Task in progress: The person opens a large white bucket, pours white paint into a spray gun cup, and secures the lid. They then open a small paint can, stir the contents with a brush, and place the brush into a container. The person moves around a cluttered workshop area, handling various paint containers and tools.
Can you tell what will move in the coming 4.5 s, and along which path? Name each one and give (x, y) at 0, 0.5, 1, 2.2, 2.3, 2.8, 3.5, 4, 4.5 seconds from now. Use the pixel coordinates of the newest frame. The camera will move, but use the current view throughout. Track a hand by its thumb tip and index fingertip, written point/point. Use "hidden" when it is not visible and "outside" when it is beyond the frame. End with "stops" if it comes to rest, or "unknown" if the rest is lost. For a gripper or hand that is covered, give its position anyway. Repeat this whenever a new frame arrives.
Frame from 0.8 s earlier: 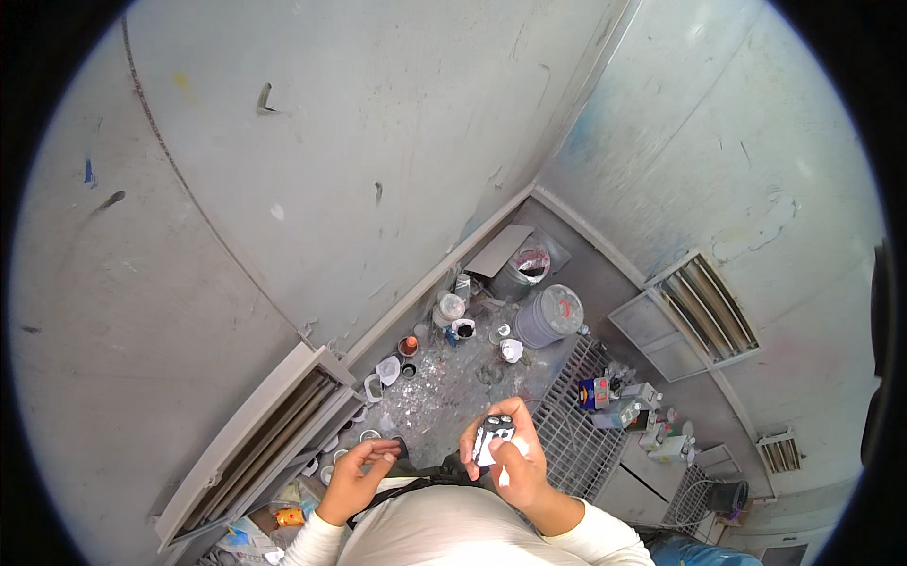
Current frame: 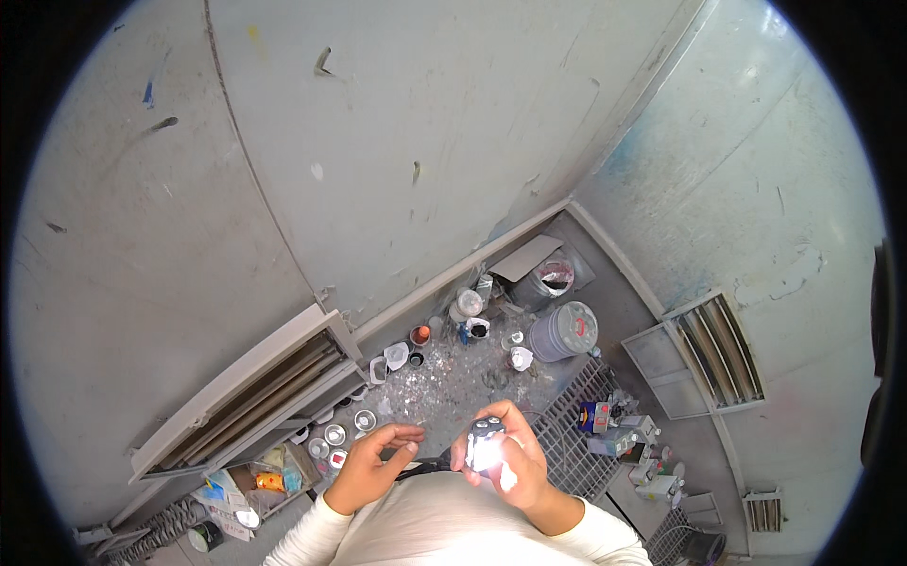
small black work light: (485, 443) (508, 444) (507, 460) (142, 456) (60, 471) hidden hidden hidden hidden
left hand: (416, 448)/(421, 431) (436, 453)/(440, 434) (448, 468)/(450, 447) (180, 456)/(166, 449) (66, 473)/(65, 470) unknown
right hand: (496, 434)/(477, 420) (521, 433)/(493, 430) (526, 442)/(488, 444) (385, 441)/(365, 431) (392, 439)/(381, 436) (412, 412)/(406, 416) (431, 434)/(426, 442) (461, 485)/(457, 482) (532, 547)/(528, 540)

